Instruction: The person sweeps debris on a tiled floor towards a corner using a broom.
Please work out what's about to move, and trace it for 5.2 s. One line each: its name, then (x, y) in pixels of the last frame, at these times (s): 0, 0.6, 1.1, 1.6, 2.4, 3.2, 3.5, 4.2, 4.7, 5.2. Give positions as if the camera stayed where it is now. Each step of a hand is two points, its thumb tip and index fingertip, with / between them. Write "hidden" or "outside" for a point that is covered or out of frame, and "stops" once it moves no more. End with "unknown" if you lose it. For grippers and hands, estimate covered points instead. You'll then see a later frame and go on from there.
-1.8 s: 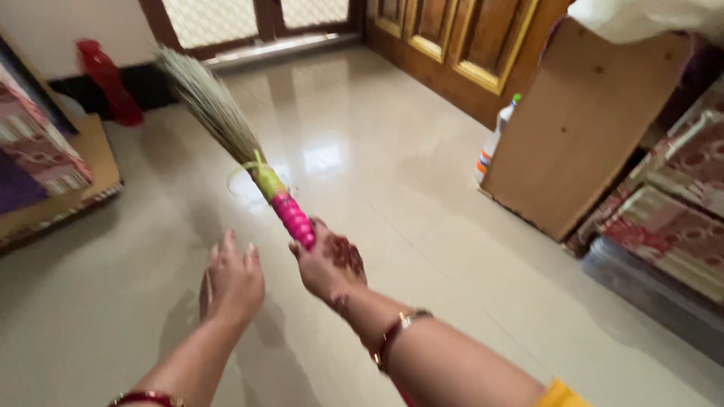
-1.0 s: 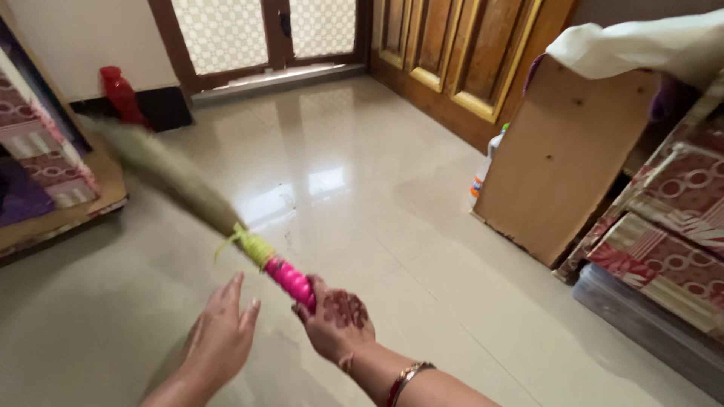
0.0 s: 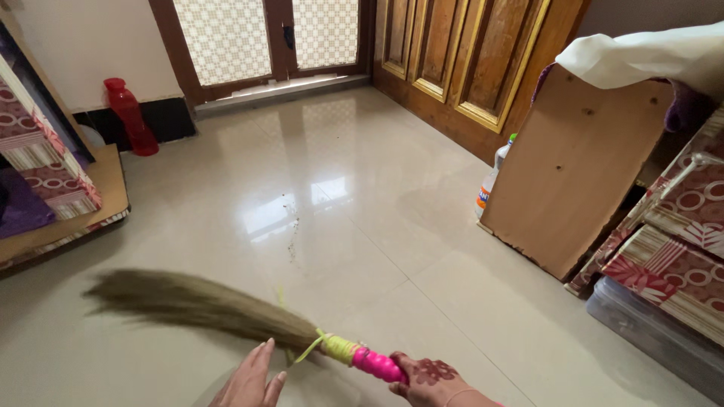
grass broom with pink handle: (337, 348) (323, 305) (344, 336) (342, 281) (317, 342) (312, 304) (286, 318) (349, 289) (280, 280) (359, 300)
left hand: (279, 374)/(265, 340) (317, 361)/(300, 326) (357, 372)/(343, 336) (359, 319)/(350, 287) (263, 351)/(262, 307) (232, 352)/(232, 317) (240, 348)/(241, 313) (246, 335)/(244, 306) (244, 336)/(242, 308) (244, 341)/(243, 312)
right hand: (391, 388)/(394, 361) (364, 350)/(372, 325) (389, 378)/(393, 358) (366, 329)/(375, 317) (260, 385)/(283, 374) (267, 367)/(296, 362) (234, 379)/(263, 370) (307, 344)/(332, 338) (259, 339)/(276, 334) (314, 348)/(341, 346)

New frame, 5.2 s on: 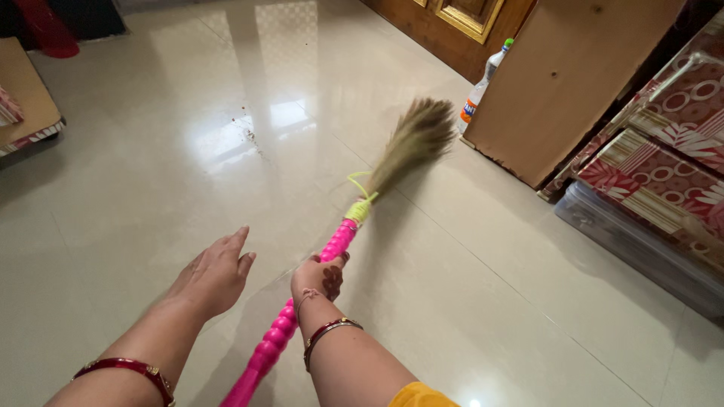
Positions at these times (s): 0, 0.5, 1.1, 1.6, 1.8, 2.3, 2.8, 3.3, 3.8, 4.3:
grass broom with pink handle: (359, 211) (284, 204) (339, 211) (319, 191) (362, 204) (305, 217) (349, 218) (311, 223) (299, 225) (274, 249)
left hand: (249, 255)/(240, 228) (255, 256)/(249, 230) (256, 244)/(249, 219) (256, 241)/(246, 214) (248, 244)/(239, 218) (258, 244)/(250, 217) (252, 252)/(241, 223) (252, 257)/(241, 230) (248, 259)/(238, 234) (263, 260)/(253, 234)
right hand: (319, 258)/(343, 255) (273, 263)/(294, 251) (319, 266)/(333, 259) (292, 251)/(321, 239) (318, 259)/(348, 253) (284, 276)/(305, 263) (309, 274)/(340, 266) (290, 283)/(314, 270) (299, 284)/(315, 273) (297, 306)/(313, 287)

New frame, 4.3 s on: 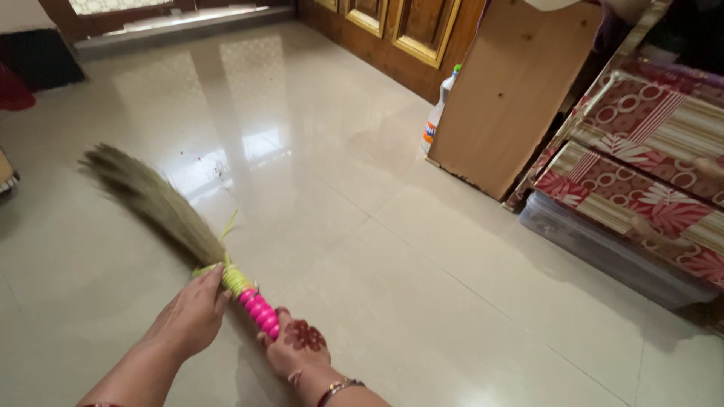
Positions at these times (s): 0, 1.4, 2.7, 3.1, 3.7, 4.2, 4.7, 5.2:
grass broom with pink handle: (235, 279) (286, 245) (279, 222) (246, 221) (304, 258) (299, 222) (273, 286) (259, 222)
left hand: (225, 291)/(216, 265) (231, 290)/(224, 264) (227, 269)/(218, 238) (234, 271)/(227, 239) (243, 281)/(236, 253) (230, 283)/(224, 256) (212, 291)/(204, 265) (210, 288)/(201, 262)
right hand: (260, 335)/(278, 314) (305, 290)/(318, 277) (269, 281)/(285, 274) (254, 282)/(274, 264) (337, 303)/(345, 280) (301, 275)/(319, 262) (237, 341)/(267, 333) (244, 274)/(270, 266)

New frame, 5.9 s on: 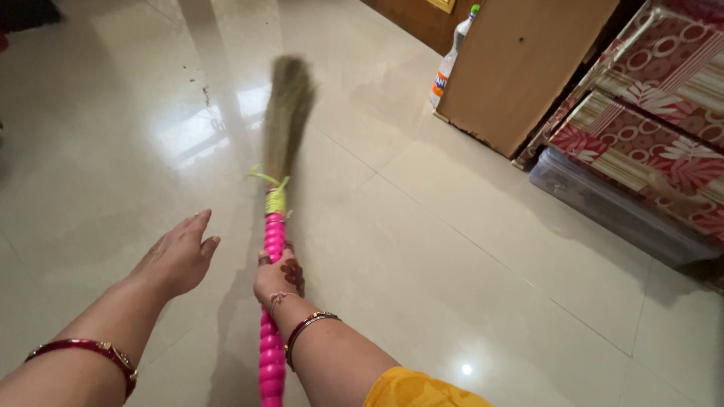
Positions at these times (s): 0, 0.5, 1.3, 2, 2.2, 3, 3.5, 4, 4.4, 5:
grass broom with pink handle: (276, 201) (261, 191) (288, 181) (294, 183) (273, 164) (267, 169) (289, 187) (270, 169) (254, 193) (310, 197)
left hand: (214, 237)/(204, 209) (208, 241)/(195, 211) (229, 245)/(213, 217) (235, 227)/(225, 199) (241, 230)/(230, 200) (228, 223)/(218, 191) (224, 217)/(211, 184) (220, 217)/(204, 185) (219, 222)/(203, 192) (212, 226)/(199, 195)
right hand: (264, 251)/(287, 242) (270, 257)/(291, 232) (314, 235)/(325, 208) (280, 229)/(295, 225) (265, 216)/(285, 206) (264, 220)/(283, 209) (275, 231)/(294, 225) (254, 218)/(274, 209) (244, 239)/(256, 236) (289, 240)/(305, 236)

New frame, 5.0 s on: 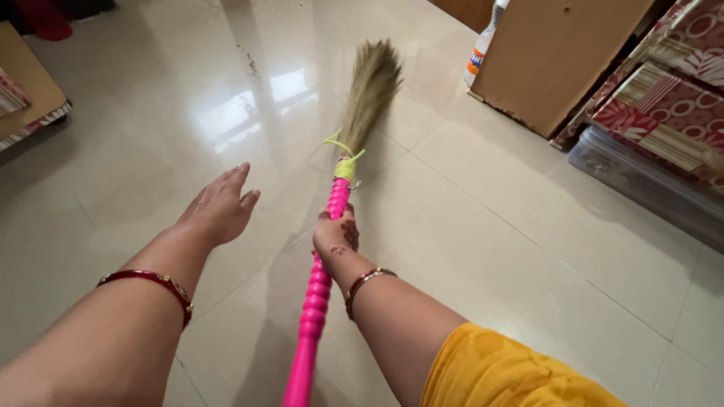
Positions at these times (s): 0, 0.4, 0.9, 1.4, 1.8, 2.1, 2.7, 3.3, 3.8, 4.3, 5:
grass broom with pink handle: (345, 170) (298, 167) (340, 163) (316, 168) (336, 156) (335, 171) (359, 146) (326, 160) (369, 180) (335, 142) (344, 158)
left hand: (255, 192)/(242, 164) (254, 190)/(242, 160) (249, 189)/(237, 161) (250, 189)/(238, 161) (249, 193)/(239, 165) (254, 194)/(243, 166) (261, 199)/(250, 172) (269, 205)/(256, 178) (271, 208)/(259, 183) (273, 211)/(259, 186) (332, 185)/(316, 158)
right hand: (325, 210)/(339, 208) (288, 208)/(302, 205) (321, 202)/(335, 201) (305, 210)/(317, 208) (321, 202)/(337, 196) (322, 226)/(340, 211) (341, 204)/(366, 188) (319, 216)/(339, 199) (348, 229)/(371, 216) (354, 194)/(369, 176) (375, 193)/(374, 178)

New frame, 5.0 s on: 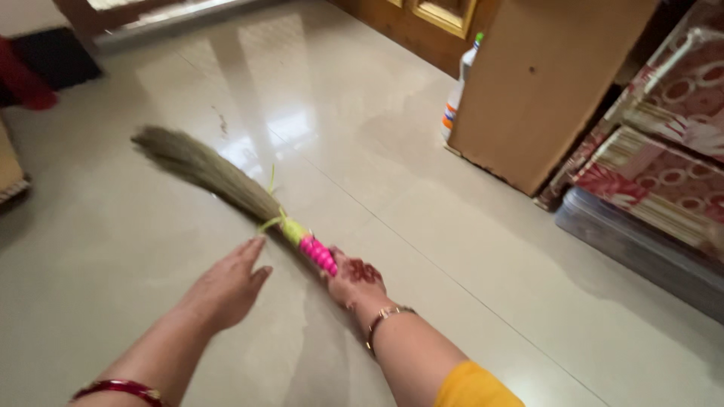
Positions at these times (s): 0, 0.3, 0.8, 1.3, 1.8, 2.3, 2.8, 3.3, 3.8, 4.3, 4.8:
grass broom with pink handle: (293, 231) (305, 212) (270, 228) (229, 146) (309, 204) (279, 215) (320, 195) (267, 197) (329, 196) (272, 201) (304, 187)
left hand: (268, 268)/(258, 235) (247, 268)/(242, 236) (271, 244)/(270, 211) (237, 210)/(240, 177) (266, 216)/(267, 190) (230, 233)/(233, 205) (203, 241)/(208, 211) (195, 236)/(195, 207) (188, 235)/(191, 206) (186, 236)/(188, 208) (182, 236)/(185, 211)
right hand: (324, 272)/(329, 250) (326, 262)/(341, 235) (303, 265)/(302, 236) (247, 188)/(266, 179) (279, 254)/(305, 246) (253, 262)/(274, 254) (296, 238)/(313, 236) (249, 237)/(268, 235) (299, 233)/(313, 235) (256, 242)/(274, 236) (280, 233)/(305, 228)

